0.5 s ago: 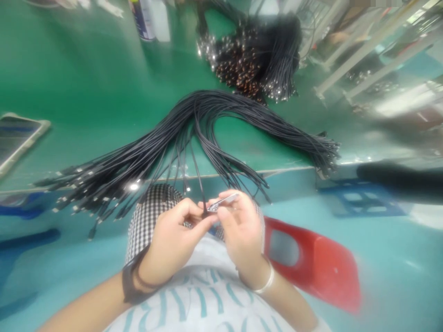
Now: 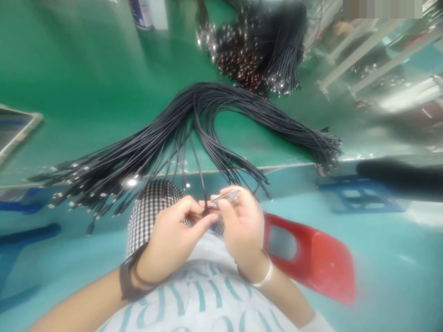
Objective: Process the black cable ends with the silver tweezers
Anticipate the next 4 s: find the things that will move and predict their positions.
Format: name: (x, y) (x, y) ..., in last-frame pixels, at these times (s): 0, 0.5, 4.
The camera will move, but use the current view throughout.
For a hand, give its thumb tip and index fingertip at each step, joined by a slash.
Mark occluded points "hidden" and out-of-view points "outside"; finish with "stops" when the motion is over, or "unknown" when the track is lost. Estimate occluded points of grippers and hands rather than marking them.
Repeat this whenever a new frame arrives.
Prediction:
silver tweezers (clipper-like tool): (224, 198) (224, 199) (177, 150)
left hand: (210, 214)/(200, 223) (210, 214)/(201, 222) (171, 156)/(165, 150)
right hand: (219, 199)/(222, 194) (217, 206)/(223, 195) (176, 143)/(169, 145)

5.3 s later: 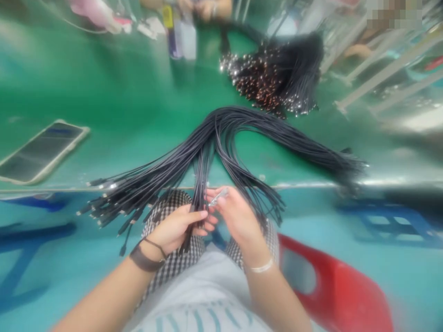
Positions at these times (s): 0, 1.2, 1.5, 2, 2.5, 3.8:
silver tweezers (clipper-like tool): (217, 198) (226, 198) (228, 197) (236, 192) (214, 194) (232, 204)
small bunch of black cables: (199, 189) (201, 191) (201, 191) (202, 192) (197, 193) (202, 198)
left hand: (211, 213)/(212, 213) (218, 217)/(212, 224) (218, 217)/(213, 223) (215, 210)/(214, 212) (212, 213)/(211, 218) (223, 218)/(215, 219)
right hand: (216, 199)/(216, 193) (221, 199)/(226, 194) (225, 196)/(228, 192) (233, 195)/(233, 188) (211, 199)/(212, 192) (228, 207)/(232, 200)

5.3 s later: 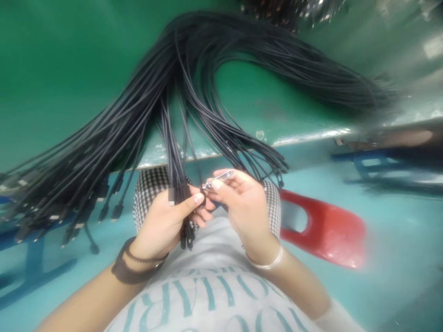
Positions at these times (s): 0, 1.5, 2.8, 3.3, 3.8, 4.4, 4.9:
silver tweezers (clipper-like tool): (218, 180) (217, 181) (204, 198) (202, 189) (224, 174) (202, 174) (201, 173)
small bunch of black cables: (176, 173) (177, 171) (167, 174) (174, 173) stops
left hand: (206, 194)/(206, 199) (204, 194)/(202, 193) (186, 195)/(187, 210) (197, 194)/(200, 207) (194, 183)/(199, 187) (195, 190)/(193, 191) (194, 190)/(192, 192)
right hand: (212, 179)/(215, 176) (211, 185)/(216, 175) (198, 201)/(197, 193) (192, 203)/(198, 182) (218, 177)/(224, 164) (191, 177)/(201, 168) (189, 177)/(197, 169)

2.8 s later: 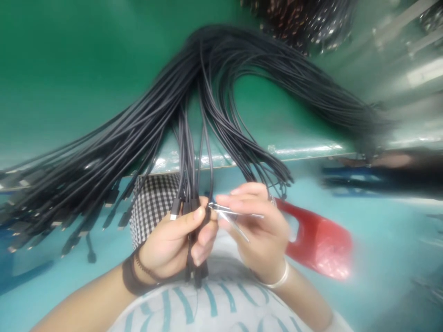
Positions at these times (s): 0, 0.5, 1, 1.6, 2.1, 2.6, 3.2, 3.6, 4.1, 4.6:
silver tweezers (clipper-like tool): (230, 213) (229, 204) (244, 188) (220, 185) (218, 184) (225, 181) (222, 184) (219, 183) (216, 183) (259, 158)
left hand: (207, 207)/(208, 223) (215, 206)/(216, 218) (209, 193)/(211, 196) (210, 200)/(207, 201) (209, 201)/(206, 202) (206, 195)/(214, 196) (211, 198)/(206, 202) (208, 200)/(202, 203) (209, 197)/(207, 202) (199, 204)/(193, 207)
right hand: (219, 215)/(226, 209) (216, 217)/(226, 197) (239, 190)/(244, 178) (210, 188)/(219, 179) (207, 187)/(215, 180) (216, 181)/(221, 178) (211, 185)/(218, 179) (208, 184)/(215, 179) (208, 190)/(212, 179) (250, 166)/(248, 156)

